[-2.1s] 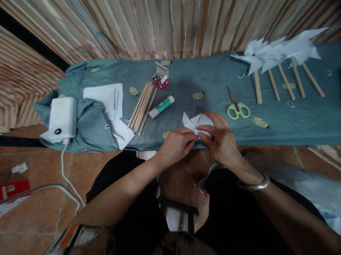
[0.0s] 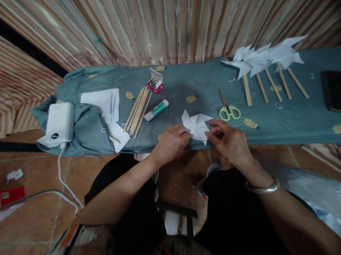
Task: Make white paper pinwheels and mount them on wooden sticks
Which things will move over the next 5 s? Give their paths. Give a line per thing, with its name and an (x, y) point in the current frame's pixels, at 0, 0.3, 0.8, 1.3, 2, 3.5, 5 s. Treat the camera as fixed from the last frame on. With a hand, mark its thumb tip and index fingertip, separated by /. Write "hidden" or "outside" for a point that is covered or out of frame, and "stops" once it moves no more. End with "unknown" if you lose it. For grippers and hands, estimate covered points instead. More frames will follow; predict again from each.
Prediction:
white paper pinwheel: (196, 126) (196, 125) (194, 123) (193, 124) (193, 124) (195, 125) (203, 116)
left hand: (190, 139)/(190, 139) (189, 136)/(192, 136) (191, 139)/(197, 133) (192, 138)/(196, 136) (191, 137)/(196, 135) (190, 137)/(194, 136) (206, 119)/(200, 117)
right hand: (207, 132)/(206, 124) (206, 134)/(203, 128) (200, 130)/(199, 133) (199, 130)/(198, 132) (202, 131)/(199, 132) (207, 131)/(197, 122) (212, 115)/(215, 102)

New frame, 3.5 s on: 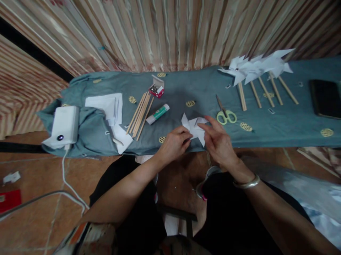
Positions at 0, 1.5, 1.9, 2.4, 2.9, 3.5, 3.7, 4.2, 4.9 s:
white paper pinwheel: (194, 128) (202, 120) (201, 122) (203, 123) (200, 122) (198, 122) (198, 123) (196, 121) (194, 122)
left hand: (189, 140)/(194, 138) (204, 123)/(199, 121) (205, 122)/(200, 121) (208, 124)/(201, 123) (203, 122)/(198, 121) (200, 124)/(196, 121) (200, 125)/(197, 122) (198, 121)/(192, 119) (196, 123)/(193, 123)
right hand: (205, 134)/(196, 125) (210, 120)/(213, 108) (208, 123)/(210, 110) (205, 122)/(206, 112) (202, 123)/(205, 113) (200, 124)/(203, 115) (199, 123)/(203, 115) (208, 117)/(205, 114) (205, 133)/(205, 131)

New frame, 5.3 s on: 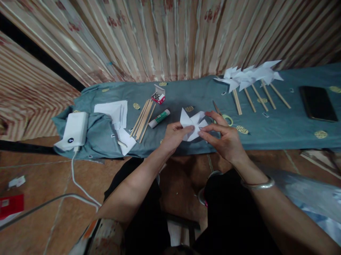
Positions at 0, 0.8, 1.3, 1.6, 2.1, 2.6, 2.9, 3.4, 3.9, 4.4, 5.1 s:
white paper pinwheel: (194, 125) (195, 125) (195, 125) (196, 125) (196, 117) (207, 110) (224, 120) (208, 115) (180, 115) (167, 118) (169, 119)
left hand: (196, 128)/(194, 127) (198, 128)/(195, 128) (199, 128)/(195, 127) (199, 127)/(195, 127) (198, 118)/(194, 118) (212, 110)/(205, 112) (232, 121)/(221, 120) (216, 116)/(205, 115) (184, 116)/(181, 117) (169, 119)/(168, 120) (170, 119)/(169, 119)
right hand: (199, 133)/(200, 134) (200, 133)/(201, 134) (201, 132)/(201, 134) (200, 132)/(201, 133) (218, 116)/(215, 122) (232, 116)/(223, 117) (245, 120)/(235, 115) (212, 117)/(213, 108) (182, 120)/(188, 111) (166, 120)/(174, 110) (168, 120)/(177, 112)

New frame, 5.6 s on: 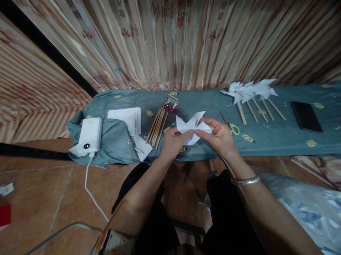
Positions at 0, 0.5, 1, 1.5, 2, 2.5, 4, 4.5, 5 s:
white paper pinwheel: (193, 129) (191, 127) (137, 107) (132, 108) (137, 109) (139, 108) (143, 108) (171, 113) (189, 113)
left hand: (196, 131)/(192, 130) (193, 128)/(189, 128) (143, 107)/(139, 110) (133, 108)/(133, 109) (138, 109)/(138, 110) (140, 109)/(140, 110) (145, 108)/(143, 109) (172, 114)/(170, 114) (193, 114)/(189, 113)
right hand: (195, 131)/(199, 123) (195, 127)/(198, 122) (187, 118)/(187, 120) (168, 106)/(168, 107) (168, 107)/(169, 107) (169, 107)/(168, 107) (175, 102)/(173, 103) (198, 132)/(196, 132) (197, 133)/(195, 133)

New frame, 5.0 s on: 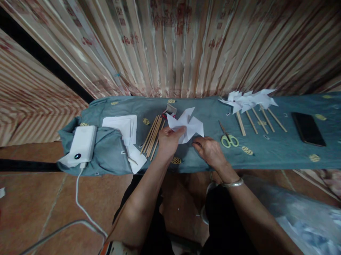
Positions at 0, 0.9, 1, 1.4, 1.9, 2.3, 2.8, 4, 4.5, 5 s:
white paper pinwheel: (185, 126) (196, 131) (197, 132) (198, 133) (197, 135) (198, 136) (198, 136) (197, 138) stops
metal thumbtack: hidden (221, 132) (213, 134) (204, 137) (201, 137) (202, 137) (202, 137) (201, 138) stops
left hand: (189, 128)/(185, 126) (198, 132)/(194, 130) (199, 133)/(197, 132) (201, 134)/(198, 133) (203, 137)/(199, 136) (203, 137)/(198, 136) (204, 138)/(199, 136) (200, 141)/(199, 137) (203, 141)/(198, 139) (203, 141)/(198, 137)
right hand: (194, 144)/(192, 144) (222, 132)/(225, 130) (214, 136)/(215, 134) (206, 138)/(205, 137) (203, 139)/(203, 138) (203, 139)/(204, 137) (203, 139)/(204, 137) (202, 139)/(204, 140) (202, 139)/(204, 140) (202, 139)/(203, 126)

